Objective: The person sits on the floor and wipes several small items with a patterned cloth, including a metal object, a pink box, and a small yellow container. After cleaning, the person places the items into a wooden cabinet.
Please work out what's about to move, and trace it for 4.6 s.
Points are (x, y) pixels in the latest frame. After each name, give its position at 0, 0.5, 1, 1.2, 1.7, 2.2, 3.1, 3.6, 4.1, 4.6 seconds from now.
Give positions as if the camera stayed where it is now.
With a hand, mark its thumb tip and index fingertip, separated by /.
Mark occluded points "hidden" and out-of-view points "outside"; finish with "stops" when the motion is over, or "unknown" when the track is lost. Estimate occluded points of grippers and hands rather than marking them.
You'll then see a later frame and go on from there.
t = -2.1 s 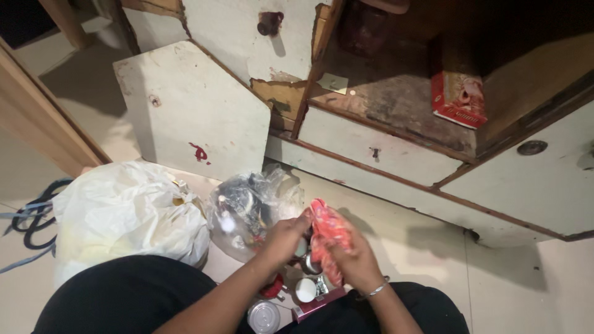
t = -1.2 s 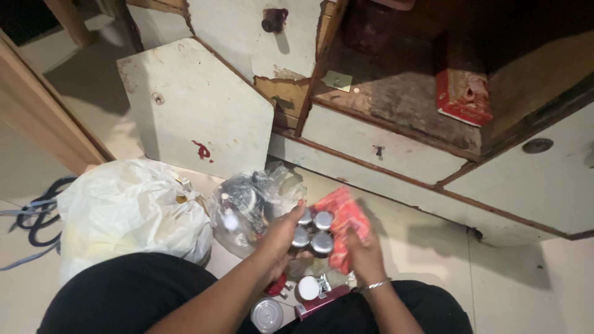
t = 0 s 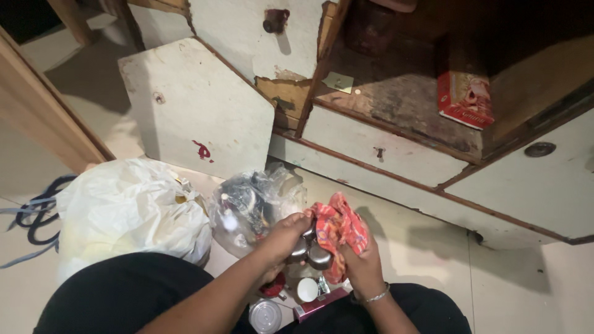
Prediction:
red-orange patterned cloth: (338, 230) (345, 228) (371, 222) (343, 233) (339, 236) (347, 233) (354, 228) (353, 228) (349, 230) (344, 228)
steel four-cup holder with handle: (311, 249) (314, 240) (319, 236) (314, 249) (310, 256) (313, 256) (318, 247) (316, 246) (312, 246) (312, 242)
left hand: (308, 217)/(317, 226) (316, 213)/(319, 218) (310, 207)/(321, 219) (314, 221)/(322, 224) (314, 228)/(325, 231) (318, 227)/(326, 235) (314, 222)/(327, 238) (310, 222)/(324, 236) (310, 221)/(321, 235) (309, 219)/(318, 225)
right hand: (340, 241)/(347, 215) (346, 234)/(345, 216) (386, 221)/(364, 208) (358, 231)/(351, 214) (339, 239)/(341, 219) (344, 234)/(348, 210) (353, 239)/(348, 217) (354, 233)/(351, 215) (341, 237)/(340, 217) (341, 237)/(344, 221)

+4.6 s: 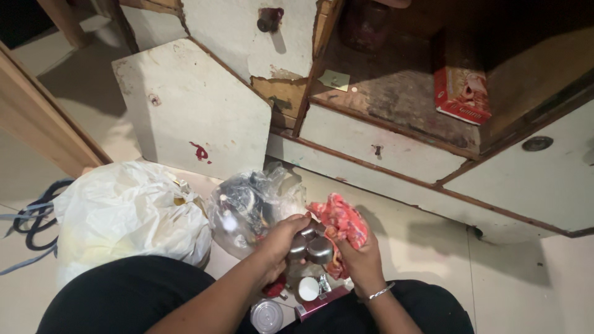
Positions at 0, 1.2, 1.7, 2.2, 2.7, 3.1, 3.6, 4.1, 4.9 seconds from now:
red-orange patterned cloth: (343, 226) (300, 236) (327, 240) (312, 235) (334, 238) (354, 235) (328, 232) (356, 219) (341, 225)
steel four-cup holder with handle: (311, 241) hidden (296, 231) (302, 228) (308, 224) (322, 232) (322, 234) (322, 235) (321, 245)
left hand: (307, 218)/(316, 224) (288, 208)/(293, 213) (295, 200)/(299, 209) (312, 219)/(311, 212) (326, 222)/(325, 214) (332, 230)/(328, 209) (332, 253)/(331, 226) (331, 257)/(330, 203) (324, 258)/(327, 220)
right hand: (340, 235)/(343, 220) (300, 263)/(303, 233) (330, 250)/(335, 220) (311, 252)/(319, 221) (332, 236)/(326, 226) (354, 228)/(343, 222) (329, 243)/(334, 209) (344, 226)/(345, 211) (332, 233)/(339, 214)

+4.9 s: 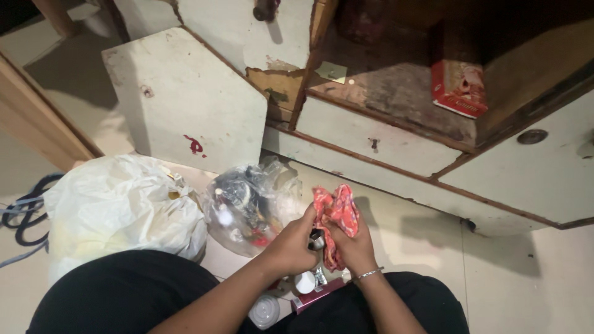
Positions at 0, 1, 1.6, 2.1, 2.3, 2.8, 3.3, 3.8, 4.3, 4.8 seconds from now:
red-orange patterned cloth: (336, 218) (330, 226) (352, 221) (297, 228) (298, 237) (346, 236) (297, 237) (309, 238) (305, 243) (299, 246)
steel four-cup holder with handle: (316, 238) (303, 208) (292, 214) (283, 203) (290, 209) (286, 212) (288, 207) (298, 214) (297, 215) (292, 213)
left hand: (320, 251)/(322, 213) (311, 208)/(301, 201) (268, 178)/(299, 190) (264, 175)/(299, 191) (275, 177)/(300, 192) (267, 175)/(297, 184) (284, 184)/(301, 198) (292, 190)/(305, 197) (295, 187)/(308, 201) (291, 184)/(304, 199)
right hand: (327, 226)/(334, 206) (317, 239)/(324, 216) (374, 211)/(357, 201) (299, 257)/(303, 233) (298, 262)/(306, 241) (350, 239)/(346, 234) (300, 261)/(304, 245) (309, 252)/(313, 240) (311, 254)/(305, 243) (300, 267)/(308, 251)

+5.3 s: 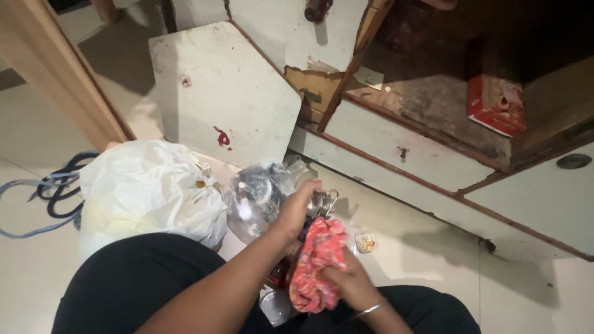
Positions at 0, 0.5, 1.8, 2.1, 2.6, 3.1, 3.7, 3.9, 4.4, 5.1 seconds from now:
red-orange patterned cloth: (318, 262) (344, 259) (316, 267) (339, 266) (308, 264) (304, 279) (333, 247) (326, 250) (311, 249) (341, 261)
steel four-cup holder with handle: (318, 207) (315, 220) (319, 218) (315, 216) (326, 219) (320, 214) (316, 204) (316, 205) (313, 205) (316, 210)
left hand: (314, 185)/(327, 198) (314, 186)/(327, 198) (319, 196)/(329, 203) (309, 185)/(327, 195) (324, 187)/(337, 206) (317, 190)/(327, 201) (301, 176)/(326, 189) (301, 175)/(325, 189) (298, 177)/(320, 191) (312, 186)/(321, 198)
right hand: (322, 270)/(319, 251) (356, 249)/(345, 231) (313, 277)/(322, 251) (344, 256)/(341, 227) (304, 286)/(306, 256) (305, 281)/(313, 235) (346, 241)/(360, 219) (342, 252)/(349, 236) (304, 270)/(312, 240) (340, 258)/(328, 254)

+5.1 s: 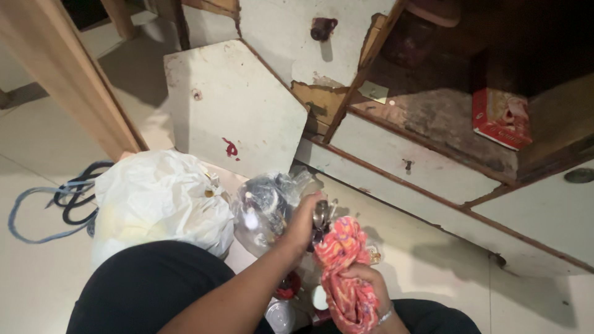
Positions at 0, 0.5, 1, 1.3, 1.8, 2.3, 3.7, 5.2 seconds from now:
red-orange patterned cloth: (345, 271) (316, 254) (314, 257) (310, 278) (319, 276) (370, 261) (389, 251) (348, 272)
steel four-cup holder with handle: (321, 219) (311, 210) (320, 221) (319, 219) (330, 228) (332, 242) (326, 227) (334, 260)
left hand: (318, 196)/(326, 207) (304, 188)/(325, 202) (320, 199)/(334, 215) (314, 202)/(323, 209) (327, 212)/(334, 213) (334, 202)/(351, 225) (324, 193)/(343, 214) (352, 227)/(347, 251)
right hand: (344, 268)/(332, 264) (305, 278)/(311, 254) (307, 284)/(320, 257) (308, 272)/(306, 257) (314, 288)/(317, 274) (373, 259)/(370, 238) (403, 249)/(401, 232) (355, 258)/(360, 235)

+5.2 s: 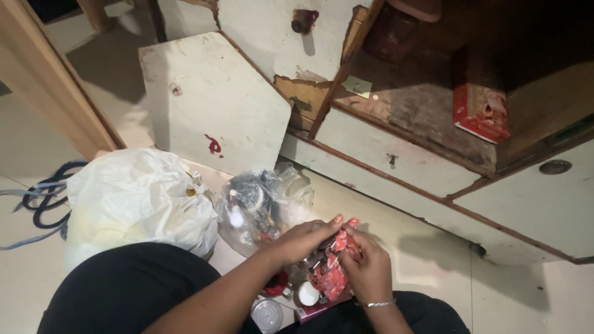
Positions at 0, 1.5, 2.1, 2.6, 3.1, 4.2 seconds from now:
steel four-cup holder with handle: (320, 254) (334, 240) (326, 246) (326, 245) (330, 250) (319, 254)
left hand: (337, 220)/(334, 245) (341, 217)/(336, 226) (347, 240)/(335, 237) (346, 237)/(335, 239) (339, 222)/(336, 235) (339, 220)/(335, 239)
right hand: (342, 251)/(346, 227) (361, 236)/(355, 226) (341, 236)/(341, 214) (342, 236)/(350, 209) (354, 232)/(355, 215) (340, 247)/(339, 237)

